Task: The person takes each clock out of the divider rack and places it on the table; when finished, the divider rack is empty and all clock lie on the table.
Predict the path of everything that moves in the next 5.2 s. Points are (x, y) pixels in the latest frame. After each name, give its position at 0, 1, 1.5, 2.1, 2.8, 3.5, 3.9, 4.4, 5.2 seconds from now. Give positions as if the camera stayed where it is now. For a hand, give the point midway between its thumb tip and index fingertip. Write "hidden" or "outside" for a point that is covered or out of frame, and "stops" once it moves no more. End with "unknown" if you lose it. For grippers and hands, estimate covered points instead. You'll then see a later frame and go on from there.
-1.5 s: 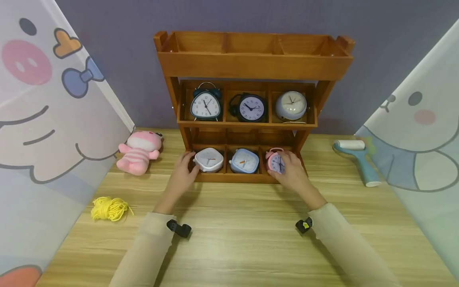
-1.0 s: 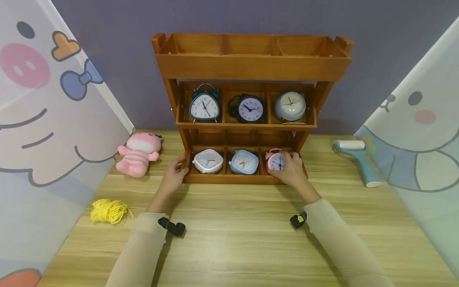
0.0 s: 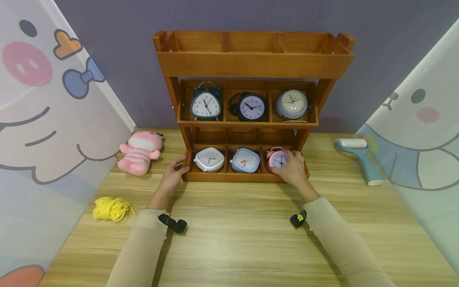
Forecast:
pink round alarm clock: (278, 159) (298, 159) (323, 159) (321, 154) stops
right hand: (279, 160) (300, 156) (327, 156) (325, 149) (321, 147) (309, 156) (285, 160) (257, 159) (240, 161)

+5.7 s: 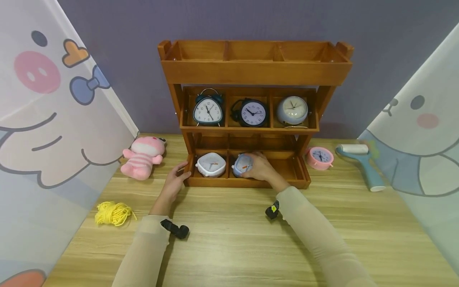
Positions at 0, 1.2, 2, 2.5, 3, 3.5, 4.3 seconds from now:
light blue square clock: (245, 165) (259, 166) (303, 170) (327, 174) (327, 180) (327, 180) (331, 181)
right hand: (242, 166) (257, 164) (303, 167) (329, 171) (329, 177) (328, 177) (280, 165)

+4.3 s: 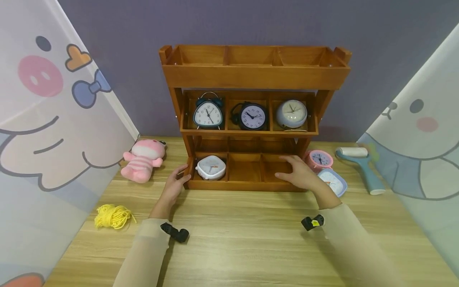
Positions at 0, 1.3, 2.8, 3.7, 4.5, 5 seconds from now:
white square clock: (211, 167) (209, 167) (208, 165) (230, 168) (294, 188) (314, 205)
right hand: (279, 167) (203, 167) (204, 164) (228, 167) (294, 189) (316, 208)

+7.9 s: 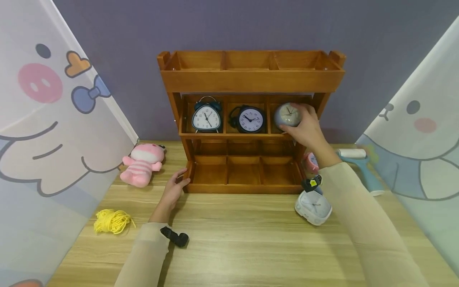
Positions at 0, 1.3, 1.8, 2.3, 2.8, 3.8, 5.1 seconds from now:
blue-grey ball-shaped clock: (288, 116) (293, 116) (295, 148) (289, 178) (281, 200) (280, 204) (282, 205)
right hand: (289, 114) (295, 112) (296, 147) (289, 180) (278, 202) (277, 207) (247, 127)

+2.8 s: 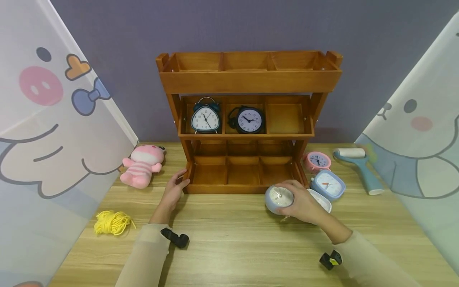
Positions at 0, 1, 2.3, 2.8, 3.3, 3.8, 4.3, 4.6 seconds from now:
black twin-bell alarm clock: (249, 120) (249, 120) (249, 120) (249, 119) (248, 119) (247, 117) (253, 118) (256, 133)
right hand: (277, 202) (276, 207) (246, 128) (242, 120) (242, 120) (242, 117) (246, 119) (248, 136)

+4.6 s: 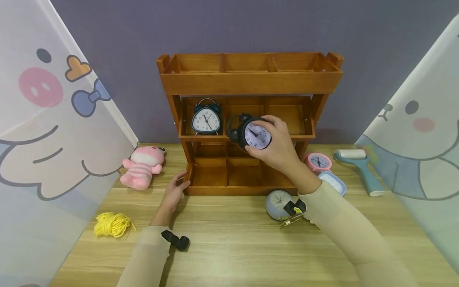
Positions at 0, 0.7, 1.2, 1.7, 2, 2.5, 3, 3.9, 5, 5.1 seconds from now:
black twin-bell alarm clock: (257, 135) (263, 183) (256, 206) (253, 208) stops
right hand: (249, 137) (256, 189) (250, 214) (247, 214) (245, 213) (246, 214) (246, 214) (205, 120) stops

